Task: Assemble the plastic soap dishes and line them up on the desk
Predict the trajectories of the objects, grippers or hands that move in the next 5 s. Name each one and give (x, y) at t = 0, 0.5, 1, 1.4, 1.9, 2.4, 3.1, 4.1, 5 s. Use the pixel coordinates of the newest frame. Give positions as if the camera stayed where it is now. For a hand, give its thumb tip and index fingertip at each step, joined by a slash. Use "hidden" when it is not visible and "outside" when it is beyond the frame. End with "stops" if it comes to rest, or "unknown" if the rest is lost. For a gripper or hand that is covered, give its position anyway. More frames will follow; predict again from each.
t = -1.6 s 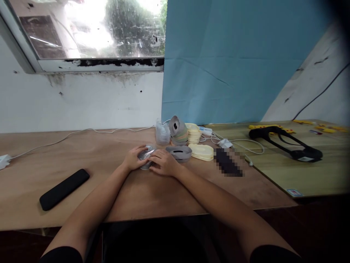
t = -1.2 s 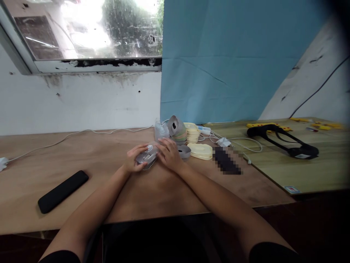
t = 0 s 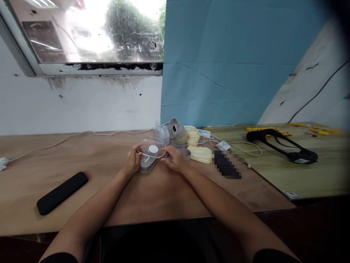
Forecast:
clear plastic soap dish lid: (153, 149) (164, 130) (161, 134) hidden hidden hidden hidden hidden hidden
gray slotted soap dish shell: (148, 162) (149, 158) (150, 157) (149, 155) (149, 154) (145, 146) (151, 153) (152, 156) (176, 152)
cream soap dish tray: hidden hidden hidden (148, 158) (150, 158) (150, 153) (201, 134) (202, 150) (202, 150)
left hand: (141, 153)/(141, 144) (148, 154)/(148, 149) (154, 167)/(153, 156) (152, 166)/(148, 150) (146, 156)/(148, 151) (138, 148)/(143, 149) (151, 161)/(151, 154) (151, 165)/(152, 154) (150, 160)/(151, 150)
right hand: (161, 158)/(161, 151) (163, 129)/(163, 130) (159, 141)/(158, 135) (159, 155)/(158, 156) (155, 157)/(152, 153) (162, 151)/(160, 151) (213, 128)/(215, 128) (158, 159)/(158, 148) (179, 150)/(181, 149)

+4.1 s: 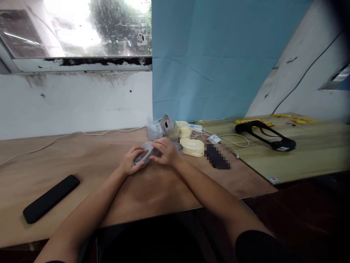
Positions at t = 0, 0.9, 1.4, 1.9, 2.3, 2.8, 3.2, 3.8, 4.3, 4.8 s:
gray slotted soap dish shell: (145, 153) (168, 148) (170, 145) stops
right hand: (151, 157)/(151, 145) (172, 146)/(173, 145) (149, 165)/(154, 165) (146, 171)/(145, 167) (146, 171)/(144, 167) (146, 171)/(145, 167) (146, 171)/(144, 166) (147, 171)/(145, 166) (145, 167)/(145, 167) (187, 135)/(186, 137)

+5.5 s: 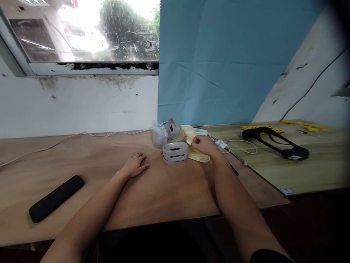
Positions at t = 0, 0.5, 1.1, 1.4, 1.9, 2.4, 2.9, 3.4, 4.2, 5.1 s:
gray slotted soap dish shell: (176, 149) (176, 149) (176, 149) (176, 149) (176, 149) (176, 149) (176, 149) (176, 150) (173, 147) (146, 156)
cream soap dish tray: (197, 150) (192, 139) (155, 157) (153, 156) (149, 161) (149, 161) (147, 161) (151, 161) (150, 161) (146, 166)
left hand: (149, 165)/(146, 157) (150, 162)/(149, 148) (152, 168)/(154, 153) (152, 165)/(157, 155) (151, 170)/(152, 157) (150, 170)/(149, 154) (150, 171)/(148, 155) (150, 170)/(148, 155) (150, 165)/(148, 153) (140, 151)/(142, 147)
right hand: (193, 143)/(194, 145) (201, 144)/(198, 144) (149, 175)/(147, 173) (151, 154)/(150, 164) (150, 167)/(158, 174) (148, 170)/(148, 167) (152, 161)/(150, 158) (164, 150)/(166, 150) (161, 151)/(164, 150) (150, 168)/(149, 149)

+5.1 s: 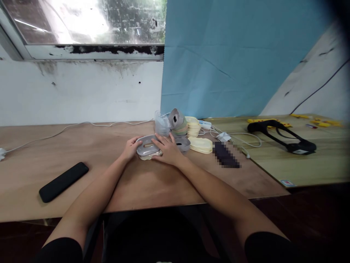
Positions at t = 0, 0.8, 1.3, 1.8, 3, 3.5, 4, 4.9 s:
clear plastic soap dish lid: hidden hidden hidden hidden (161, 127) (149, 140) (150, 143) (149, 145)
left hand: (143, 141)/(144, 137) (142, 145)/(144, 143) (143, 146)/(144, 142) (148, 149)/(147, 143) (142, 147)/(144, 141) (141, 140)/(135, 129) (143, 142)/(140, 139) (144, 143)/(141, 143)
right hand: (152, 157)/(152, 139) (152, 157)/(156, 145) (154, 155)/(155, 145) (156, 155)/(156, 147) (164, 128)/(162, 128) (158, 141)/(160, 130) (152, 154)/(157, 137) (155, 158)/(157, 141)

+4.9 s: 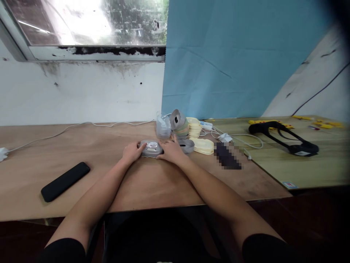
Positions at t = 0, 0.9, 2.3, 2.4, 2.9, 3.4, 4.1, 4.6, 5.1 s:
clear plastic soap dish lid: (150, 146) (140, 139) (129, 126) stops
gray slotted soap dish shell: (150, 150) (140, 143) (129, 129) stops
cream soap dish tray: (150, 154) (140, 147) hidden hidden hidden hidden hidden hidden hidden
cream soap dish tray: (203, 145) (203, 145) (203, 145) (203, 145) (203, 145) (203, 145) (201, 147) (204, 139) (177, 146)
left hand: (145, 144)/(142, 143) (133, 136)/(130, 138) (135, 136)/(125, 127) (135, 136)/(124, 126) (144, 147)/(142, 139) (149, 154)/(149, 149) (150, 154)/(149, 149) (149, 154)/(150, 149) (156, 161)/(153, 137)
right hand: (156, 159)/(158, 141) (154, 151)/(153, 142) (152, 155)/(150, 149) (152, 155)/(151, 149) (153, 153)/(151, 147) (201, 124)/(199, 126) (192, 139)/(195, 138) (208, 126)/(208, 128) (173, 140)/(171, 135)

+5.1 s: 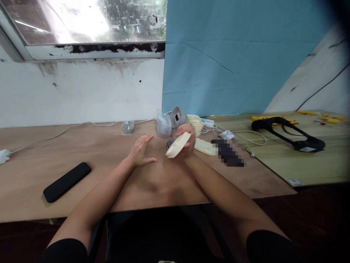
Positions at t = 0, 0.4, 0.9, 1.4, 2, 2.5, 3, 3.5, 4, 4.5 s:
cream soap dish tray: (178, 145) (162, 154) (151, 143) (151, 149) (152, 151) (152, 150) (151, 152) stops
gray slotted soap dish shell: (170, 145) (170, 145) (170, 145) (186, 142) (182, 141) (180, 138) (147, 140) (149, 138) (149, 138) (150, 141)
left hand: (158, 160)/(154, 136) (159, 169)/(158, 140) (154, 154)/(146, 131) (152, 157)/(149, 144) (153, 153)/(149, 140) (153, 152)/(150, 139) unknown
right hand: (174, 139)/(172, 134) (158, 160)/(160, 143) (159, 145)/(159, 136) (165, 148)/(166, 145) (162, 146)/(163, 145) (163, 140)/(163, 141) (153, 158)/(147, 159) (159, 153)/(150, 153) (165, 144)/(159, 138) (163, 141)/(162, 135)

